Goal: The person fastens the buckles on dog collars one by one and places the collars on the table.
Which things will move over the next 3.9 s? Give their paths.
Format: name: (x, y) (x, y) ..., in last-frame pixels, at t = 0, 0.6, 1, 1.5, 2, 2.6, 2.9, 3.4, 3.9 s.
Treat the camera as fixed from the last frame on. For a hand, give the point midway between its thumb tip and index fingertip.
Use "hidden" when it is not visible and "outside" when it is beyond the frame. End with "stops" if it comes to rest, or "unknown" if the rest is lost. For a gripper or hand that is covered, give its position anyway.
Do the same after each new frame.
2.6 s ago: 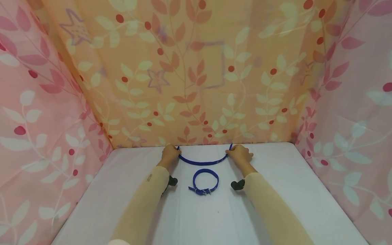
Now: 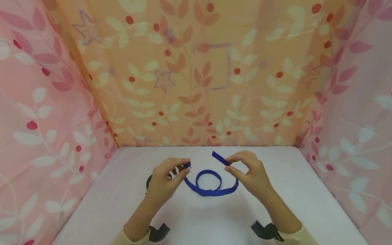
left hand: (188, 167) (190, 173) (194, 175) (197, 179) (198, 181) (202, 184) (202, 184) (190, 174) (193, 176)
right hand: (226, 166) (223, 176) (218, 180) (216, 183) (215, 184) (212, 186) (211, 186) (217, 180) (214, 182)

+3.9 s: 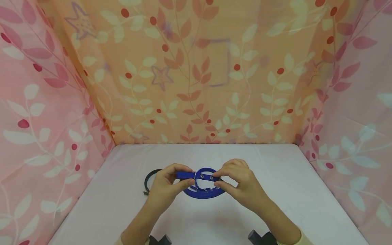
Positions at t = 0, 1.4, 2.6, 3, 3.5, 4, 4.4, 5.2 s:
blue dog collar with metal buckle: (204, 195) (205, 195) (210, 206) (208, 205) (205, 208) (203, 208) (202, 207) (204, 205)
left hand: (192, 177) (194, 176) (202, 184) (205, 187) stops
right hand: (213, 182) (211, 181) (208, 190) (211, 184) (216, 178) (219, 180) (222, 183) (217, 186)

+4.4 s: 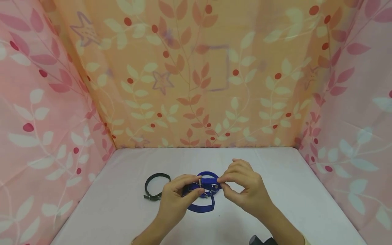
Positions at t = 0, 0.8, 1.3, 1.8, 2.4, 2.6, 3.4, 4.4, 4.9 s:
blue dog collar with metal buckle: (202, 208) (203, 206) (204, 206) (204, 211) (208, 204) (208, 207) (210, 197) (206, 206) (204, 202)
left hand: (202, 186) (204, 188) (206, 191) (204, 189) (198, 184) (197, 183) (190, 177) (201, 184) (199, 181)
right hand: (221, 185) (217, 187) (213, 190) (210, 190) (211, 188) (211, 188) (215, 182) (213, 184) (216, 181)

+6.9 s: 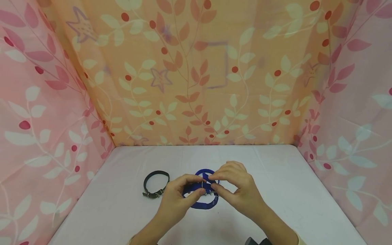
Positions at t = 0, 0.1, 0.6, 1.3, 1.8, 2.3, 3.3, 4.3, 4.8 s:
blue dog collar with metal buckle: (203, 206) (202, 204) (198, 207) (198, 207) (198, 207) (200, 201) (202, 182) (204, 174) (205, 177)
left hand: (204, 187) (204, 187) (202, 185) (202, 187) (203, 188) (198, 183) (189, 180) (188, 170) (189, 173)
right hand: (210, 184) (211, 184) (212, 184) (212, 189) (208, 191) (208, 187) (217, 183) (221, 178) (221, 187)

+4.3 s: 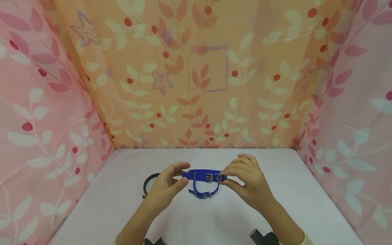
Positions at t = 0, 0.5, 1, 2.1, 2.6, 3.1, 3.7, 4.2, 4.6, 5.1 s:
blue dog collar with metal buckle: (204, 176) (205, 179) (207, 178) (211, 166) (225, 165) (234, 169) (238, 173) (239, 174) stops
left hand: (188, 172) (190, 175) (190, 174) (197, 167) (213, 167) (222, 170) (227, 173) (230, 175) (230, 176) (232, 177)
right hand: (221, 180) (221, 188) (221, 177) (227, 165) (239, 166) (246, 170) (249, 174) (250, 175) stops

